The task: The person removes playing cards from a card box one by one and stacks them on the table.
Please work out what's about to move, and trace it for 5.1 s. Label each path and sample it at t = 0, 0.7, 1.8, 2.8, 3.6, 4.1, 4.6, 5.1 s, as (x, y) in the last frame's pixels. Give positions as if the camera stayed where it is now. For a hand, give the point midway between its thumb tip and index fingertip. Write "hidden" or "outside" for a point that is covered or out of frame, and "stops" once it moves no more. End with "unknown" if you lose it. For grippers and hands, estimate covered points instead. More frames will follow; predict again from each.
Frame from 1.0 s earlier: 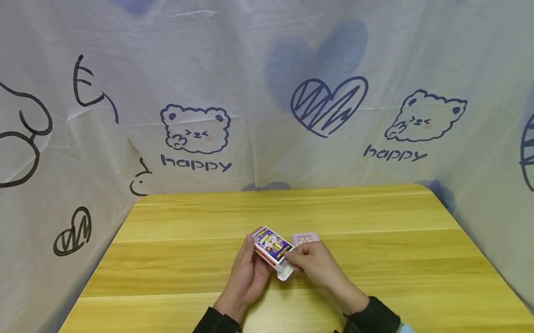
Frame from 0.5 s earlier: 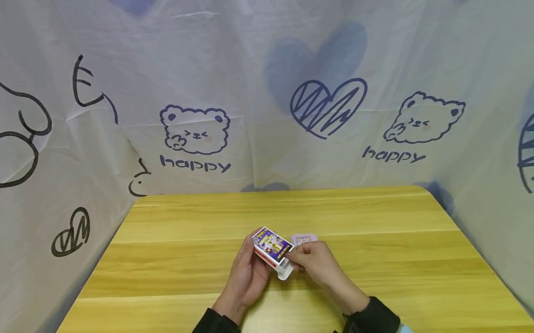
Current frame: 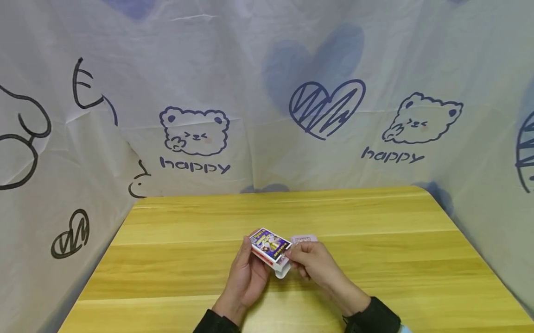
purple and white card box: (270, 247) (261, 244) (254, 245) (252, 250) (253, 250) (258, 248) (270, 246) (264, 245)
pink-backed playing card: (283, 261) (281, 265) (312, 239) (307, 248) (306, 250) (303, 247) stops
left hand: (252, 230) (244, 228) (238, 230) (238, 229) (240, 230) (242, 229) (251, 229) (248, 228)
right hand: (285, 253) (287, 253) (315, 230) (312, 240) (313, 247) (306, 237) (285, 254) (283, 256)

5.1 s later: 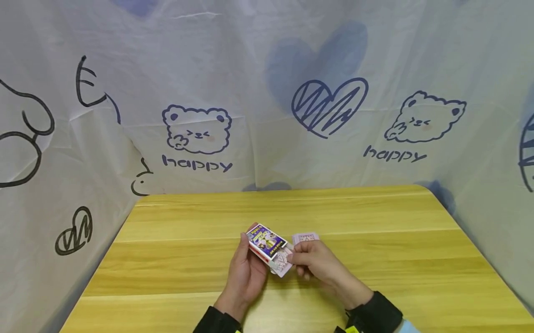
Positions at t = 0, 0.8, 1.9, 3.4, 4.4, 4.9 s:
purple and white card box: (266, 243) (262, 243) (249, 250) (253, 249) (273, 246) (266, 244)
pink-backed playing card: (282, 263) hidden (311, 234) (309, 249) (308, 241) (308, 241)
left hand: (250, 226) (246, 226) (237, 231) (240, 230) (254, 228) (248, 227)

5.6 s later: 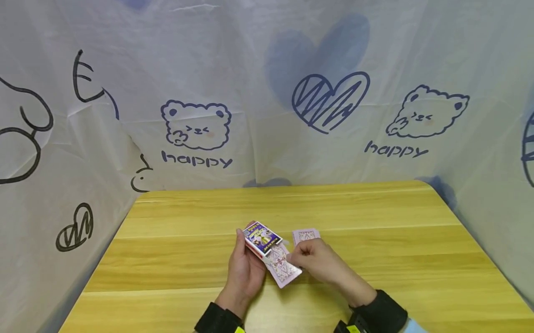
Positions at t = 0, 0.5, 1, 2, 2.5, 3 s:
purple and white card box: (261, 240) (257, 240) (251, 246) stops
pink-backed playing card: (282, 265) (290, 251) (315, 227) (308, 241) stops
right hand: (289, 258) (298, 247) (319, 224) (312, 238) stops

